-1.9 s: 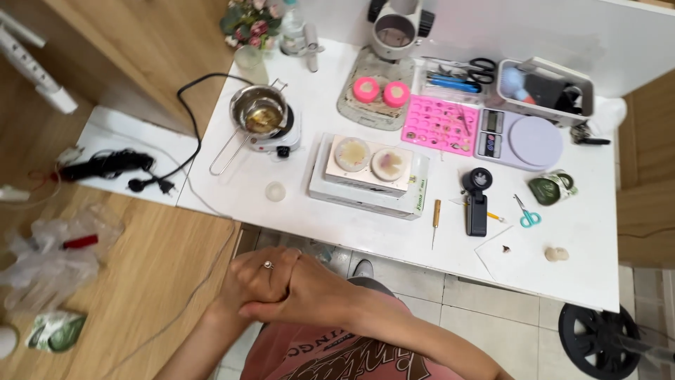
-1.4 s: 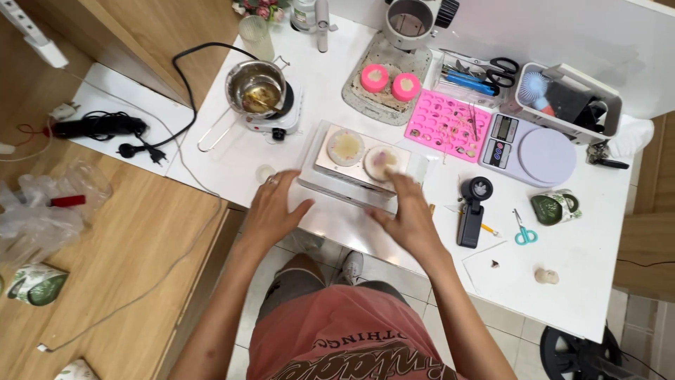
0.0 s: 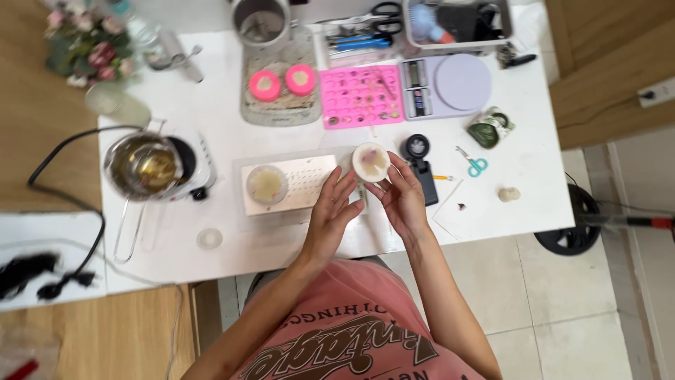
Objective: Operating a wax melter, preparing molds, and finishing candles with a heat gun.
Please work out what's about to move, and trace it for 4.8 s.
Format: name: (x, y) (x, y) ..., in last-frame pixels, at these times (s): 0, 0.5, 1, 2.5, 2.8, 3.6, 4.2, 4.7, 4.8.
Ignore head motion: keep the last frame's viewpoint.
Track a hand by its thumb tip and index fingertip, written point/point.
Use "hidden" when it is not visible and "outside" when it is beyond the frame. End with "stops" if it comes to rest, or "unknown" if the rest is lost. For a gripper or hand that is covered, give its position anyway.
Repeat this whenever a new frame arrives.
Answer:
round white candle mold with purple petals: (370, 161) (462, 94) (459, 82) stops
round translucent mold with pale yellow wax: (267, 185) (267, 185) hidden (369, 168) (482, 110) (486, 80) stops
left hand: (358, 205)/(339, 167) (345, 187)/(343, 160) (310, 181)/(316, 167) (322, 188)/(331, 159) (382, 182)/(393, 170) (353, 198)/(358, 185) (120, 209)/(104, 209) (111, 234)/(101, 236) (184, 257)/(151, 248)
right hand: (394, 167)/(387, 153) (477, 95)/(477, 86) (454, 86)/(456, 74) (396, 169)/(386, 149) (510, 108)/(504, 92) (521, 54)/(510, 54) (419, 180)/(411, 177) (384, 221)/(378, 214) (379, 226)/(375, 218)

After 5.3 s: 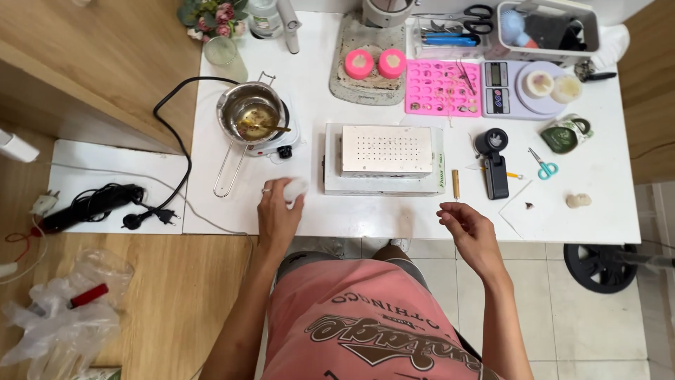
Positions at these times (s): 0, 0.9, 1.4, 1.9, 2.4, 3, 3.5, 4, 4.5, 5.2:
small clear silicone mold: (294, 190) (360, 134) stops
steel melting pot with wire handle: (251, 113) (258, 110) (254, 108) (318, 90) (342, 85) (347, 88) (350, 89) (350, 87) stops
long gold spoon: (268, 128) (268, 128) (268, 128) (334, 119) (381, 105) (380, 117) (381, 118) (381, 116) stops
left hand: (302, 196)/(290, 181) (239, 147)/(226, 153) (228, 145)/(243, 170) (269, 123)/(278, 159) (305, 133)/(290, 143) (307, 135)/(291, 140) stops
right hand: (445, 214)/(442, 208) (434, 208)/(434, 201) (402, 194)/(400, 189) (349, 129)/(351, 159) (409, 126)/(406, 151) (412, 137)/(407, 161) stops

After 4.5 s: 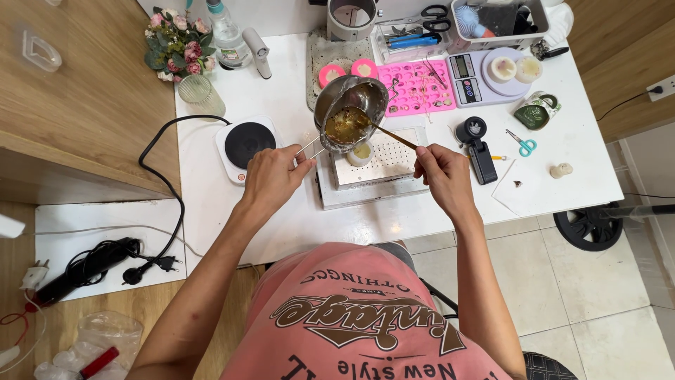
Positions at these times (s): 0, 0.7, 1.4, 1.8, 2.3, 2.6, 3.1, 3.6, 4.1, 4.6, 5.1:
steel melting pot with wire handle: (350, 112) (352, 110) (346, 107) (327, 106) (292, 123) (262, 132) (242, 142) (235, 143) stops
long gold spoon: (391, 135) (391, 136) (388, 134) (382, 129) (331, 142) (252, 159) stops
left hand: (313, 161)/(299, 168) (314, 161)/(300, 168) (312, 159)/(300, 166) (305, 158)/(294, 172) (278, 176)/(272, 191) (256, 183)/(250, 198) (238, 186)/(233, 200) (224, 179)/(197, 174) (213, 166)/(203, 163) (223, 153)/(232, 160) (201, 223)/(192, 212)
right hand: (419, 147)/(417, 170) (418, 148)/(415, 171) (418, 149)/(416, 172) (419, 145)/(413, 168) (356, 146)/(352, 166) (318, 168)/(330, 187) (349, 176)/(355, 191) (359, 174)/(363, 187) (375, 158)/(384, 192) (366, 159)/(365, 187) (318, 173)/(324, 191)

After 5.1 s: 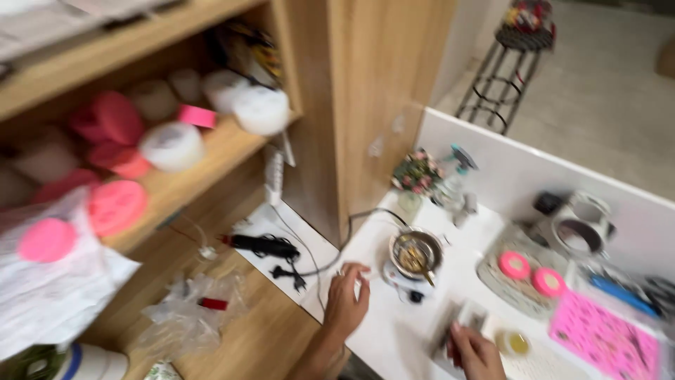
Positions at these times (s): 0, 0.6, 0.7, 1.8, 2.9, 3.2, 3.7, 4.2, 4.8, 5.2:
left hand: (366, 283)/(367, 272) (424, 300)/(428, 282) (456, 318)/(459, 294) outside outside outside outside (527, 318)/(526, 317) (521, 326)/(521, 323) (485, 324)/(487, 324)
right hand: (459, 327)/(451, 345) (480, 343)/(474, 363) (498, 348)/(485, 368) outside/(551, 357) outside outside outside outside outside outside

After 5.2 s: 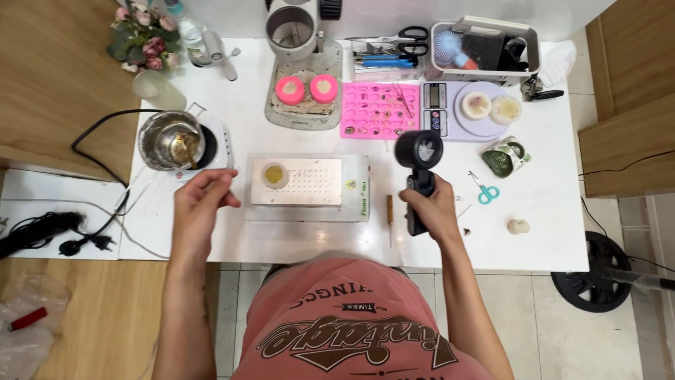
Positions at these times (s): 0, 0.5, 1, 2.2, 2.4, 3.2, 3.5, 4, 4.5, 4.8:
black handheld blower fan: (420, 176) (328, 191) (312, 206) (285, 200) (292, 198) (282, 214) (281, 217) (289, 218) (290, 217) (298, 214)
left hand: (225, 178)/(235, 175) (183, 194)/(194, 192) (163, 177)/(176, 174) (111, 176)/(126, 173) (115, 182)/(129, 179) (139, 190)/(151, 187) stops
right hand: (403, 193)/(410, 191) (316, 212)/(329, 199) (298, 222)/(316, 214) (271, 223)/(291, 209) (272, 215)/(293, 204) (265, 232)/(287, 215) (261, 239)/(280, 215) (271, 235)/(293, 213) (269, 240)/(292, 215) (274, 236)/(297, 214)

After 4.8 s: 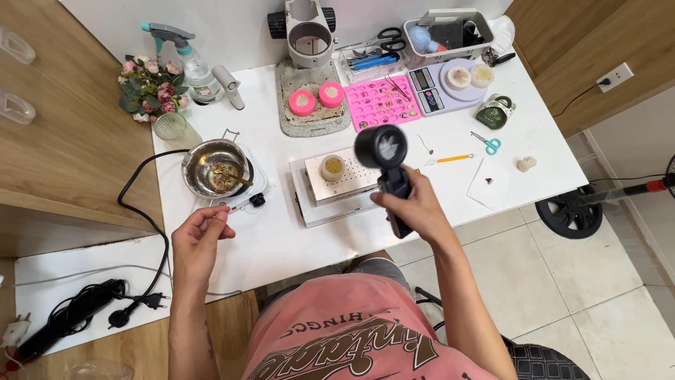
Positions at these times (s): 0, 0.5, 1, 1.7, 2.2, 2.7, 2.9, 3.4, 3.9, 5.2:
black handheld blower fan: (390, 174) (389, 170) (402, 165) (384, 179) (377, 180) (372, 176) (370, 177) (372, 179) (376, 178) (378, 172)
left hand: (223, 213)/(230, 210) (225, 213)/(232, 209) (262, 213)/(269, 210) (259, 217)/(265, 215) (260, 217)/(266, 213) (251, 219)/(257, 216) stops
right hand: (372, 203)/(380, 181) (370, 199)/(377, 180) (381, 185)/(392, 168) (368, 210)/(374, 189) (364, 212)/(371, 190) (361, 208)/(367, 185) (362, 203)/(366, 181) (363, 208)/(368, 187) (367, 208)/(372, 186) (366, 205)/(374, 187)

